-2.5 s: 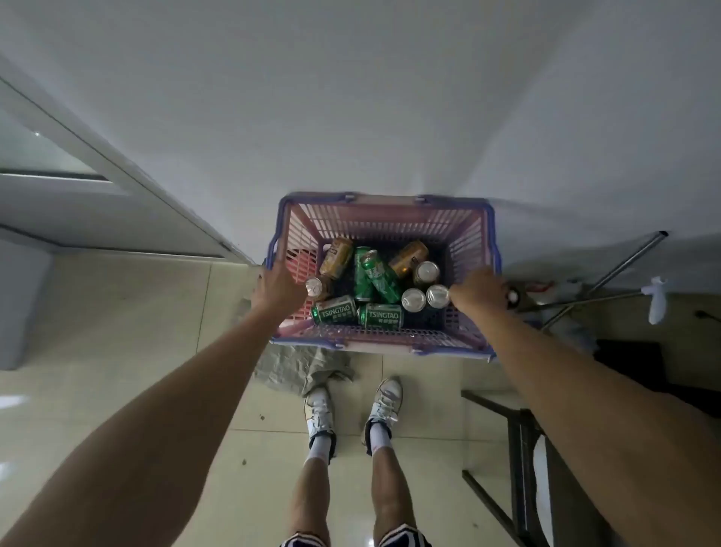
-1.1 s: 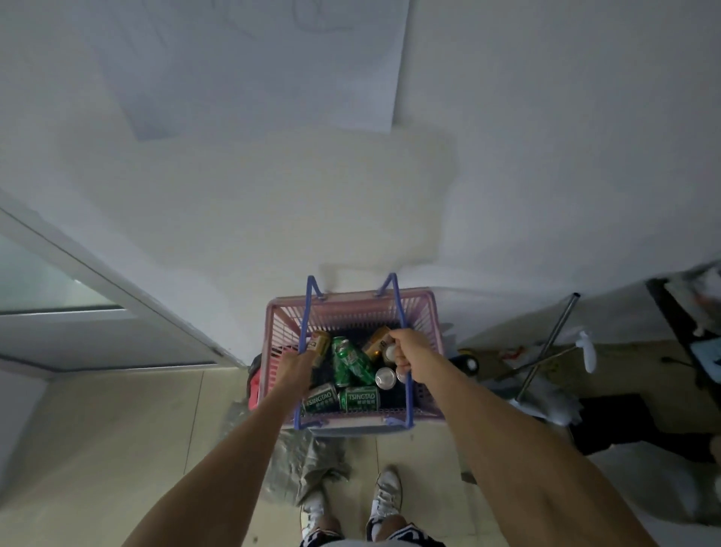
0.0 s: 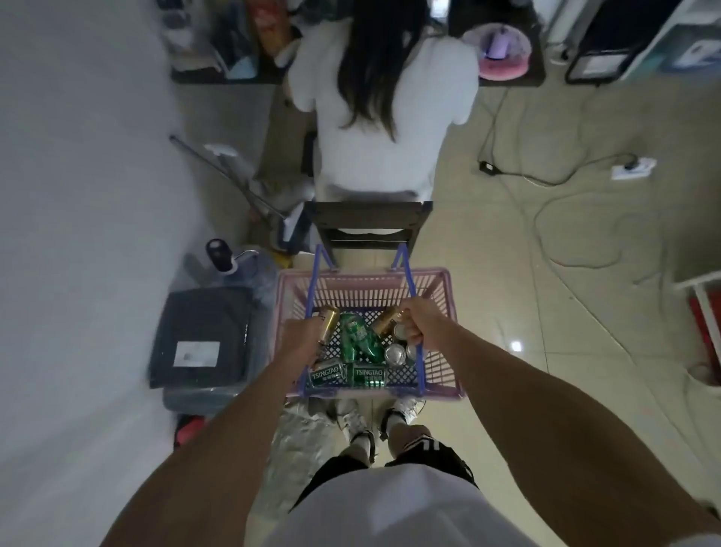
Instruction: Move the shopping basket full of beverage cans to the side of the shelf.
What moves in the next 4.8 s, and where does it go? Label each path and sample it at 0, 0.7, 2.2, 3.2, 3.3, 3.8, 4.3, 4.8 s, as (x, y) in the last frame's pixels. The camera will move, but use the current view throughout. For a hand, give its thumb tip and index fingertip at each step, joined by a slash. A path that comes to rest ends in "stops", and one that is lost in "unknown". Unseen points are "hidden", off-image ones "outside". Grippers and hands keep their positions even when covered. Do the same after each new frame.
pink shopping basket with blue handles: (366, 335) (587, 350) (686, 184) outside outside outside outside outside
left hand: (327, 319)/(321, 331) (574, 308)/(566, 316) (677, 149)/(662, 160) outside outside outside outside outside
right hand: (406, 312)/(408, 315) (636, 373)/(619, 369) outside outside outside outside outside outside

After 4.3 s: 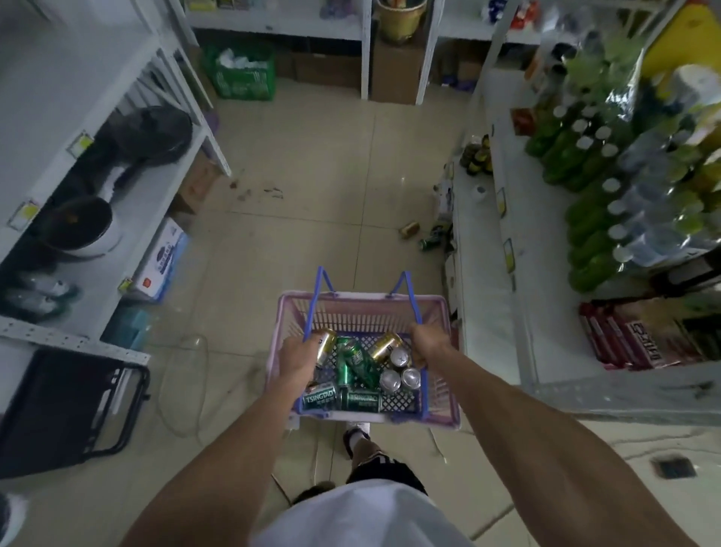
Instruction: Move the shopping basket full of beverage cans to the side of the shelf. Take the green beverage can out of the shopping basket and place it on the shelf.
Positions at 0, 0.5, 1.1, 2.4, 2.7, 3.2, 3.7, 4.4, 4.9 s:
pink shopping basket with blue handles: (364, 360) (374, 288) (382, 230) (379, 251) (387, 261) (402, 295) (399, 308) (395, 322) (405, 322)
left hand: (320, 333)/(319, 348) (338, 254)/(338, 266) (357, 191)/(356, 199) (400, 213)/(385, 212) (402, 224)/(390, 224) (408, 264)/(398, 264) (400, 280)/(392, 275) (380, 279)/(383, 268) (383, 275)/(388, 269)
right hand: (411, 329)/(414, 339) (419, 261)/(421, 265) (422, 213)/(422, 220) (394, 266)/(383, 261) (394, 280)/(388, 275) (410, 311)/(401, 307) (403, 317)/(396, 316) (373, 358)/(381, 375) (366, 358)/(362, 362)

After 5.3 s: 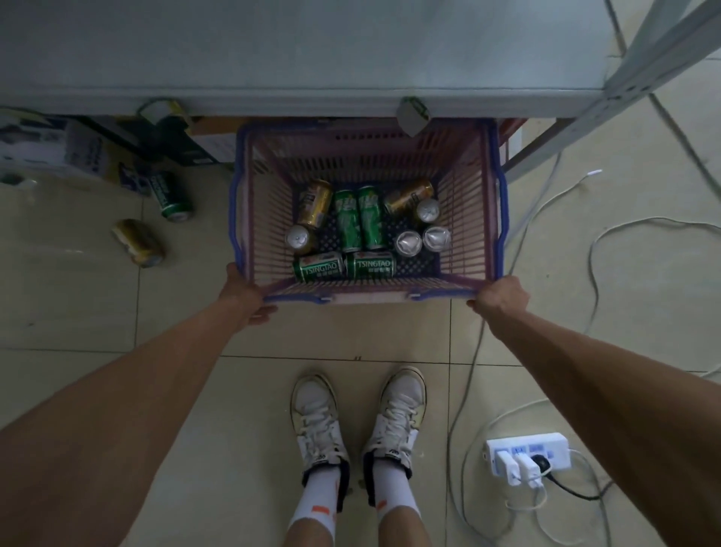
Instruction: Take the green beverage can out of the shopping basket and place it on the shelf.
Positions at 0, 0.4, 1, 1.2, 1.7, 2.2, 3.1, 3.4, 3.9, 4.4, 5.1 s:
tall green Sprite can: (348, 220) (348, 220) (348, 220) (348, 220) (345, 219) (346, 220) (345, 202) (333, 189) (330, 152) outside outside
tall green Sprite can: (436, 239) (436, 239) (436, 239) (436, 239) (436, 239) (436, 239) (402, 213) (404, 191) (389, 155) (369, 40) outside
left hand: (259, 287)/(245, 270) (314, 264)/(309, 230) (353, 218)/(337, 216) (342, 258)/(334, 251) (363, 233)/(339, 228) (367, 229)/(344, 229) (362, 206)/(320, 173) (352, 201)/(328, 163) (350, 167)/(330, 111) (278, 14)/outside outside
right hand: (481, 291)/(484, 294) (415, 275)/(425, 235) (380, 219)/(385, 216) (387, 243)/(397, 237) (370, 246)/(382, 234) (386, 250)/(404, 241) (404, 209)/(407, 192) (409, 196)/(418, 177) (393, 156)/(393, 131) (370, 26)/(376, 9) outside

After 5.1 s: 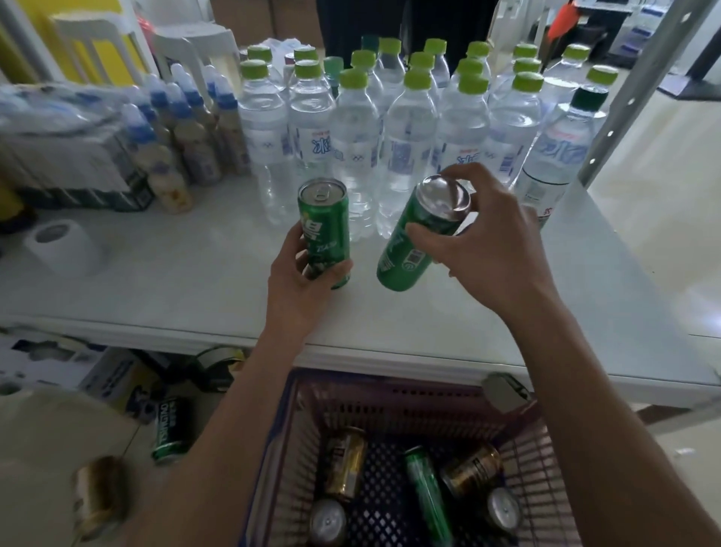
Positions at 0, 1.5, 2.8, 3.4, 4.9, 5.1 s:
tall green Sprite can: (326, 232) (329, 215) (312, 215) stops
tall green Sprite can: (420, 233) (375, 218) (354, 217) stops
tall green Sprite can: (429, 496) (429, 496) (429, 496) (431, 496) (387, 315) (391, 265)
tall green Sprite can: outside outside outside outside (559, 321) (540, 286)
left hand: (347, 268)/(320, 224) (336, 264)/(322, 240) (374, 503)/(361, 492) (466, 504)/(417, 487) (424, 349)/(409, 322) (431, 292)/(416, 264)
right hand: (414, 225)/(439, 174) (360, 263)/(372, 245) (482, 500)/(504, 496) outside (606, 356)/(686, 394) (549, 302)/(602, 331)

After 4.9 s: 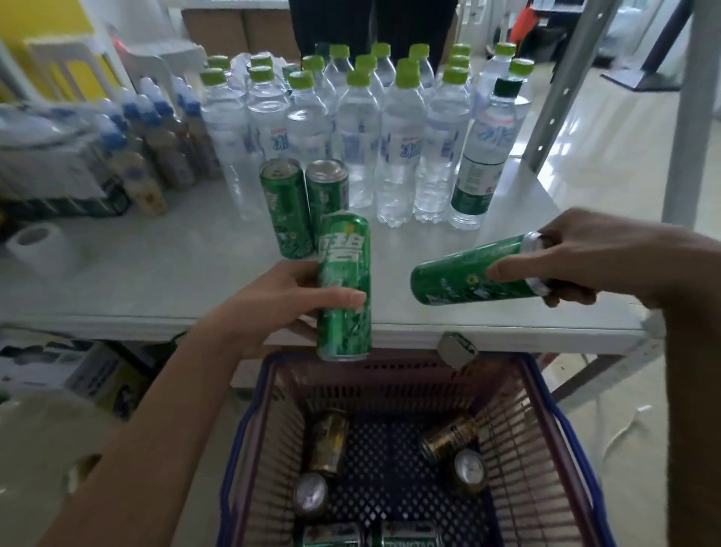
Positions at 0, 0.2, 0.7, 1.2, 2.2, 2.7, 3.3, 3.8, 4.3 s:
tall green Sprite can: (344, 286) (347, 243) (357, 238) (363, 245) (371, 221) (360, 209) stops
tall green Sprite can: (479, 272) (469, 247) (448, 236) (446, 244) (415, 221) (401, 209) stops
green Tsingtao beer can: (331, 536) (331, 536) (331, 536) (331, 536) (331, 536) (331, 536) (331, 536) (333, 536) (347, 539)
left hand: (367, 304)/(359, 287) (373, 257)/(363, 237) (388, 252)/(363, 227) (391, 268)/(362, 236) (373, 268)/(360, 270) (367, 270)/(371, 265) (392, 428)/(388, 449) (350, 546)/(358, 513) outside/(359, 508)
right hand: (510, 293)/(572, 316) (468, 255)/(514, 276) (446, 233)/(501, 244) (434, 229)/(466, 231) (397, 259)/(423, 246) (413, 274)/(425, 255) (395, 422)/(394, 421) outside/(416, 522) outside/(407, 485)

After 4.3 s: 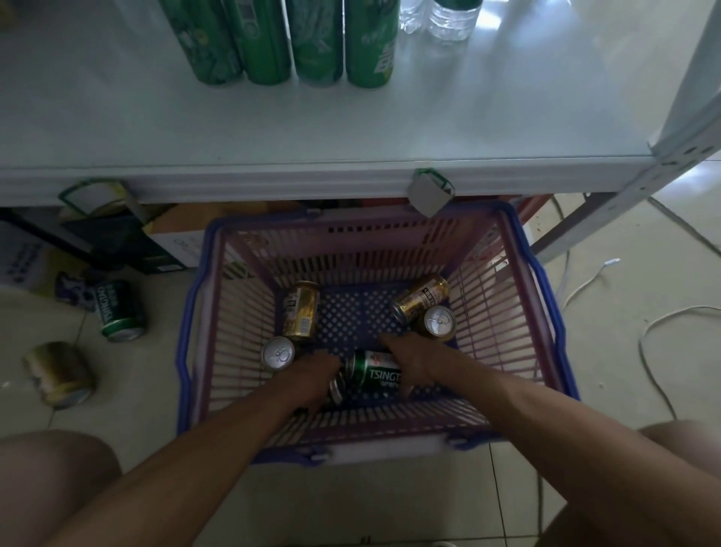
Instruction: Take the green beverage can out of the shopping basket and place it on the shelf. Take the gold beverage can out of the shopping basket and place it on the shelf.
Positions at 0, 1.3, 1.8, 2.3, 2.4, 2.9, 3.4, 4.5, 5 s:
green Tsingtao beer can: (321, 389) (382, 83) (404, 70) (379, 117) (383, 66) (416, 99) (405, 91) (430, 48) (430, 48)
green Tsingtao beer can: (379, 372) (532, 63) (523, 42) (508, 61) (510, 62) (503, 76) (474, 92) (492, 53) (492, 53)
left hand: (318, 402)/(333, 364) (420, 90)/outside (442, 59)/outside (394, 130)/(373, 82) (416, 82)/(391, 51) (403, 53)/(387, 40) (426, 105)/(387, 38) (411, 100)/(421, 63) (355, 159)/(365, 160)
right hand: (405, 400)/(379, 343) (480, 134)/(536, 44) (474, 93)/(534, 37) (464, 102)/(523, 50) (464, 100)/(521, 43) (462, 97)/(508, 61) (440, 115)/(489, 60) (476, 98)/(516, 44) (425, 129)/(447, 116)

